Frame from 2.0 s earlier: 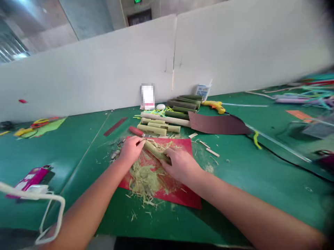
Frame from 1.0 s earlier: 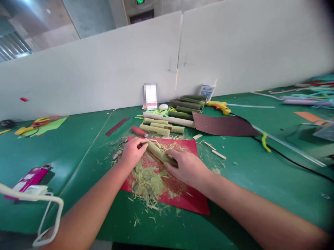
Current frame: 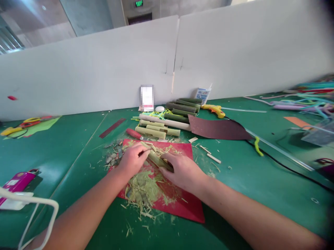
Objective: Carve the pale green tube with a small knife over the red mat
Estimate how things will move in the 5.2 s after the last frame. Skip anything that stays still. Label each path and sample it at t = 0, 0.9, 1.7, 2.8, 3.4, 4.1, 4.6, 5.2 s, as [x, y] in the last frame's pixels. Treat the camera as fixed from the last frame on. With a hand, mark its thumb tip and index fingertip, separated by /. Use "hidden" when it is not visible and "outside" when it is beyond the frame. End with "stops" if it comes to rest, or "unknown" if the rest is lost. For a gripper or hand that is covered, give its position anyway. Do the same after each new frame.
small dark sandpaper scrap: [145, 152] [144, 155] [142, 153] [138, 146] [139, 151] [144, 155] [141, 148] [140, 148]

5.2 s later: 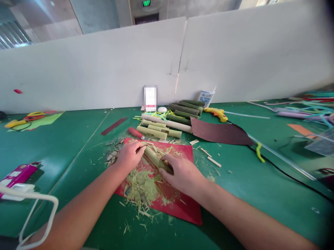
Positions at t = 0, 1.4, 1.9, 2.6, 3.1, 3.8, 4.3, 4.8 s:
small dark sandpaper scrap: [140, 148] [144, 158] [141, 153] [147, 159] [145, 156] [140, 148] [141, 148] [140, 152]

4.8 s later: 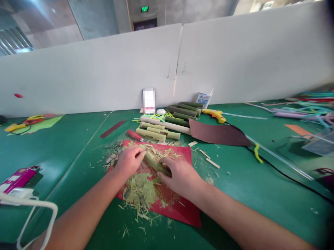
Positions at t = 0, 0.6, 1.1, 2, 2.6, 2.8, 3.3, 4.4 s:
small dark sandpaper scrap: [139, 153] [142, 153] [145, 159] [136, 149] [146, 161] [148, 163] [147, 162] [136, 148]

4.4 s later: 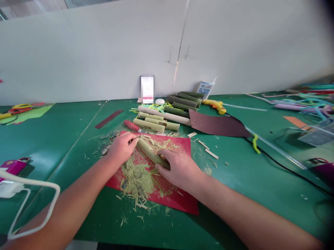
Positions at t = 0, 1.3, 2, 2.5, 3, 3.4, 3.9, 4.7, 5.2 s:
small dark sandpaper scrap: [133, 140] [140, 149] [131, 139] [136, 139] [134, 135] [137, 139] stops
left hand: [143, 144]/[143, 147] [144, 147]/[145, 149] [141, 145]/[142, 147] [134, 135]/[139, 140] [131, 133]/[135, 134] [139, 141]/[139, 142] [144, 146]/[140, 139] [137, 139]/[136, 139] [138, 138]/[138, 140]

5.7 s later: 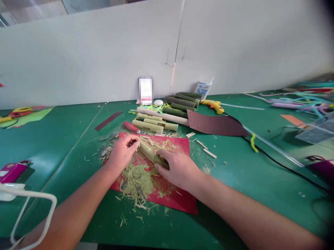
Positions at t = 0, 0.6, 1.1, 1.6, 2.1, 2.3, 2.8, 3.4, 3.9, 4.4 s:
small dark sandpaper scrap: [135, 142] [134, 143] [135, 146] [134, 143] [140, 147] [141, 144] [142, 141] [152, 156] [157, 161] [158, 159]
left hand: [140, 142]/[140, 143] [141, 146]/[142, 143] [143, 146]/[144, 148] [142, 145]/[142, 149] [138, 149]/[145, 147] [141, 146]/[144, 145] [143, 144]/[144, 142] [149, 156]/[152, 153] [147, 163]/[157, 159] [148, 159]/[151, 156]

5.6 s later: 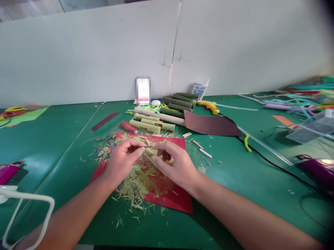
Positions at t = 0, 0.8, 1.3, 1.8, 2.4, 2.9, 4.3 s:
small dark sandpaper scrap: [145, 147] [132, 143] [134, 148] [137, 153] [131, 144] [135, 149] [134, 144]
left hand: [144, 148]/[144, 147] [137, 142]/[141, 141] [140, 145]/[143, 145] [140, 147]/[144, 147] [140, 147]/[143, 146] [141, 148]/[145, 147] [138, 143]/[142, 141]
right hand: [154, 157]/[154, 151] [155, 163]/[159, 161] stops

